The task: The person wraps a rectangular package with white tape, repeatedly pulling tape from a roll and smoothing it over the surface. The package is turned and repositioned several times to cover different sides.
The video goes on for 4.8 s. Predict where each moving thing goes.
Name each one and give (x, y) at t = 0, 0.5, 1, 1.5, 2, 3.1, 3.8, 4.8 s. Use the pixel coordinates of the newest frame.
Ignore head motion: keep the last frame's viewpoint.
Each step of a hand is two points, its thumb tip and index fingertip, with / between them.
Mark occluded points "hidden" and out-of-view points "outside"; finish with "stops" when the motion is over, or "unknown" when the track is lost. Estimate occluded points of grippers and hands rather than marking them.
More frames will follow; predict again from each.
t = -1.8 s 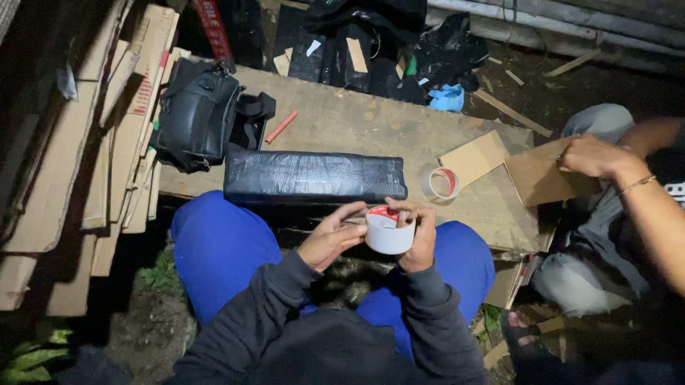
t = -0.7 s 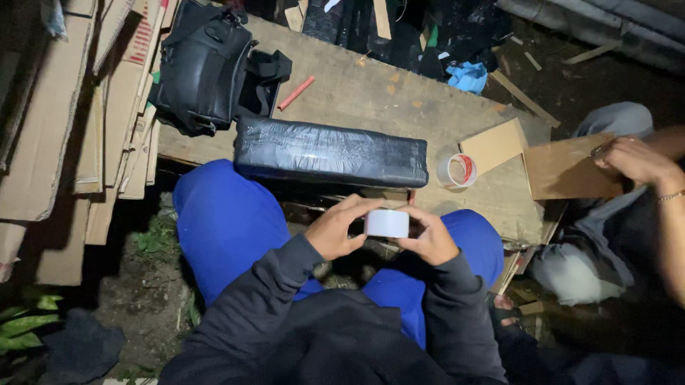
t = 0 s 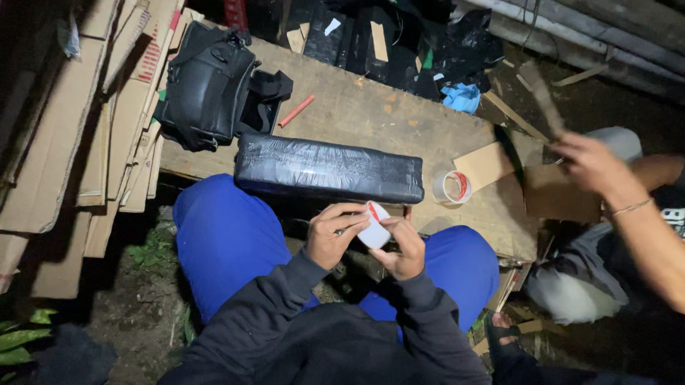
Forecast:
black plastic-wrapped rectangular package: (329, 170) (329, 170) (329, 170) (301, 149) (296, 90) (412, 138) (388, 160) (296, 182)
white tape roll with red core: (374, 226) (372, 230) (448, 218) (492, 207) stops
left hand: (364, 225)/(366, 214) (361, 246)/(368, 233) (375, 229)/(371, 213) (374, 188)/(411, 127) (332, 159)/outside (266, 160)/(289, 154) (388, 207)/(378, 127) (235, 233)/(212, 186)
right hand: (369, 247)/(384, 228) (365, 245)/(366, 236) (425, 233)/(432, 231) (411, 231)/(433, 220) (431, 221)/(477, 194) (493, 183)/(586, 37) (550, 147)/outside (363, 203)/(369, 141)

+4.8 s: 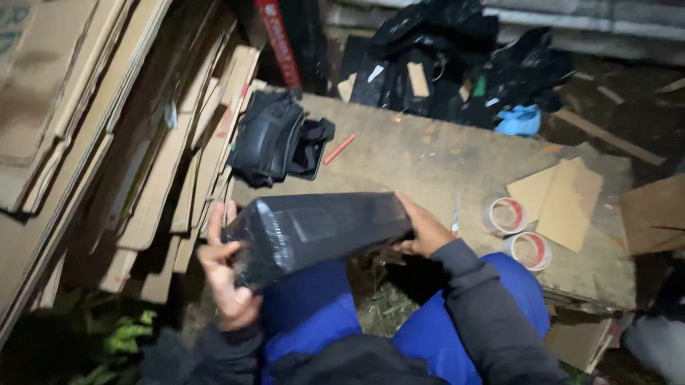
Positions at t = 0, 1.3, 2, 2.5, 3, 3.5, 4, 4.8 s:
black plastic-wrapped rectangular package: (319, 232) (341, 197) (341, 197) (341, 197) (341, 197) (348, 199) (342, 200) (372, 206)
white tape roll with red core: (527, 252) (498, 248) (346, 247) (319, 253) (284, 258) (280, 255) (284, 256) (294, 232)
left hand: (252, 279)/(241, 239) (325, 239)/(302, 184) (338, 241)/(336, 215) (333, 239)/(334, 231) (293, 199)/(291, 201) (300, 193)/(288, 181) (289, 257)/(293, 200) (312, 240)/(300, 182)
right hand: (393, 249)/(396, 190) (527, 268)/(513, 252) (391, 262)/(385, 253) (364, 270)/(358, 261) (314, 264)/(316, 266) (318, 253)/(315, 258) (315, 256)/(312, 264) (333, 237)/(326, 222)

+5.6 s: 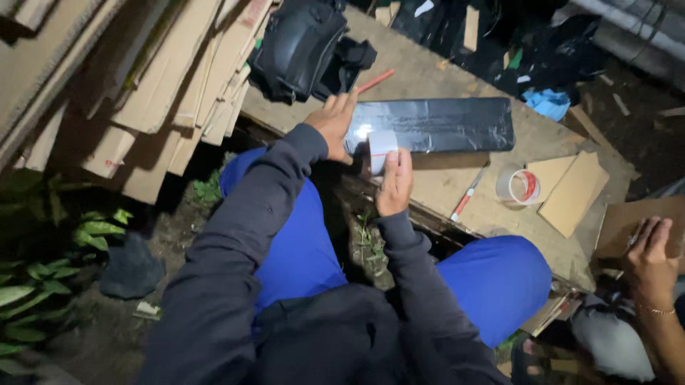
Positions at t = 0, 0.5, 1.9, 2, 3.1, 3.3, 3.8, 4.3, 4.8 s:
black plastic-wrapped rectangular package: (423, 126) (420, 128) (431, 139) (435, 157) (434, 133) (434, 137) (426, 134) stops
white tape roll with red core: (382, 153) (374, 179) (391, 184) (391, 173) (390, 197) (391, 197) (390, 206) (387, 209) (390, 213)
red-handled knife: (469, 194) (469, 194) (469, 194) (469, 194) (469, 194) (469, 194) (469, 194) (468, 188) (453, 204)
left hand: (348, 161)/(352, 85) (349, 165)/(355, 90) (363, 178)/(378, 121) (369, 179)/(376, 130) (426, 144)/(408, 106) (427, 150)/(412, 111) (414, 165)/(398, 122) (391, 213)/(388, 183) (392, 209)/(393, 196)
right hand: (392, 150)/(381, 150) (382, 177)/(373, 181) (405, 186)/(395, 186) (404, 183)/(398, 178) (397, 193)/(391, 197) (394, 197)/(389, 195) (399, 208)/(392, 208) (451, 195)/(463, 192) (445, 233)/(442, 220)

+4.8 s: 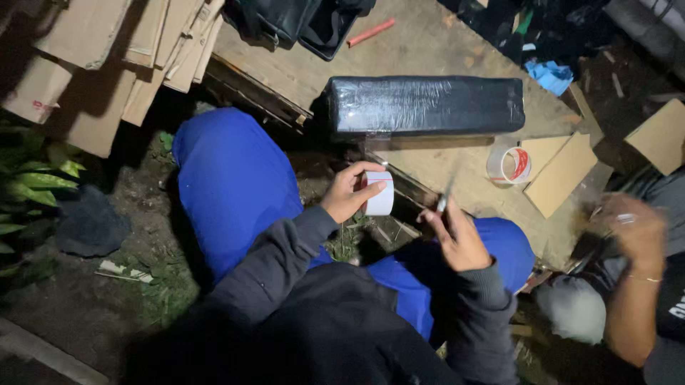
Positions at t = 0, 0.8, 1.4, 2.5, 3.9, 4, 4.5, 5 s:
white tape roll with red core: (377, 192) (361, 251) (366, 252) (441, 155) (439, 138) (439, 121) (452, 101) (450, 82)
red-handled knife: (446, 192) (408, 154) (434, 174) (506, 204) stops
left hand: (380, 189)/(382, 175) (377, 242)/(379, 218) (388, 234)/(386, 231) (449, 89)/(442, 87) (395, 126)/(446, 72) (392, 118)/(429, 67) (388, 124)/(418, 61) (407, 131)/(419, 52)
right hand: (432, 219)/(431, 205) (404, 177)/(428, 159) (440, 180)/(446, 164) (458, 156)/(448, 165) (445, 143)/(441, 142) (441, 132)/(444, 122) (460, 105)/(456, 95) (453, 90)/(459, 75)

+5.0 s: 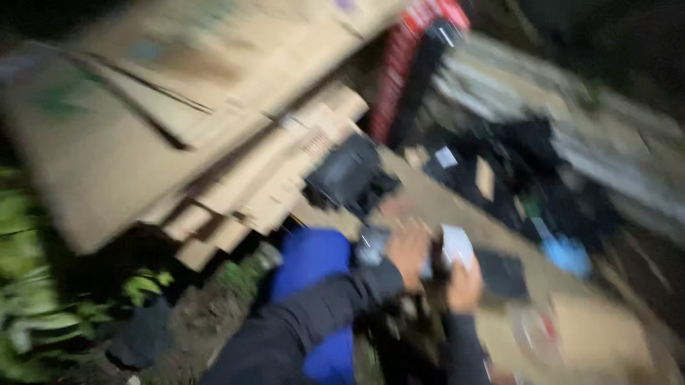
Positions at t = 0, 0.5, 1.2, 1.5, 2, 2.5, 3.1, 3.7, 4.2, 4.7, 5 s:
black plastic-wrapped rectangular package: (439, 264) (431, 256) (433, 250) (423, 258) (434, 250) (437, 247) (429, 262) stops
white tape roll with red core: (454, 248) (448, 243) (443, 279) (431, 290) (447, 242) (436, 290) (449, 256) (426, 300) (439, 314) (430, 310) (430, 307)
red-handled knife: (503, 349) (503, 349) (503, 349) (503, 349) (503, 349) (503, 349) (503, 349) (503, 349) (503, 349) (475, 335) (458, 274)
left hand: (421, 284)/(425, 226) (419, 285)/(425, 225) (417, 274)/(429, 216) (410, 276)/(430, 224) (415, 277)/(430, 224) (418, 268)/(433, 218) (421, 265)/(435, 227) (472, 255)/(459, 217) (443, 314)/(434, 285) (438, 311)/(426, 287) (436, 308)/(433, 292)
right hand: (456, 254)/(461, 243) (452, 248)/(452, 249) (451, 277)/(441, 281) (442, 287)/(432, 286) (453, 246)/(448, 250) (451, 280)/(440, 284) (455, 263)/(448, 263) (434, 294)/(430, 297) (433, 346)/(440, 319) (493, 350)/(485, 337) (497, 323)/(480, 291)

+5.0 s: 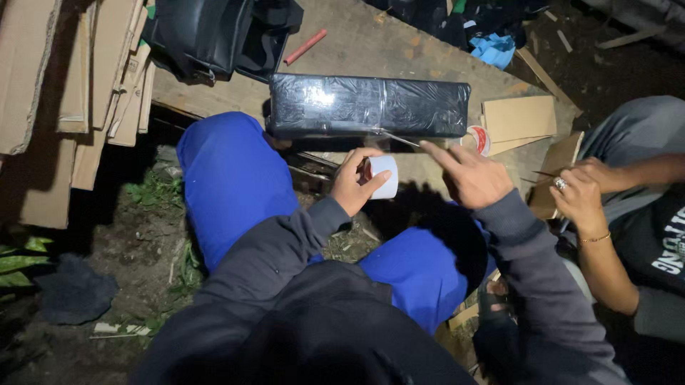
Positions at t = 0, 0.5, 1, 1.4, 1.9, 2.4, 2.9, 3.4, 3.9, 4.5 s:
black plastic-wrapped rectangular package: (369, 108) (369, 108) (368, 111) (373, 110) (392, 113) (392, 113) (392, 113) (390, 101) (405, 131) (385, 103)
white tape roll with red core: (380, 176) (380, 180) (366, 268) (362, 270) (382, 243) (418, 178) (426, 156) (422, 152) (430, 169) (442, 100)
red-handled knife: (412, 143) (388, 149) (399, 121) (386, 115) (456, 183) (496, 173) stops
left hand: (387, 177)/(381, 158) (386, 177)/(382, 156) (391, 262)/(387, 256) (386, 259)/(386, 254) (396, 224)/(394, 219) (428, 131)/(425, 129) (438, 78)/(427, 82) (415, 116)/(429, 59) (390, 153)/(430, 79) (386, 140)/(409, 78)
right hand: (453, 175)/(434, 146) (419, 159)/(393, 142) (378, 143)/(408, 119) (371, 141)/(399, 107) (449, 193)/(448, 173) (420, 180)/(421, 183) (435, 157)/(423, 157) (432, 155)/(419, 157) (444, 168)/(433, 168) (448, 117)/(442, 119)

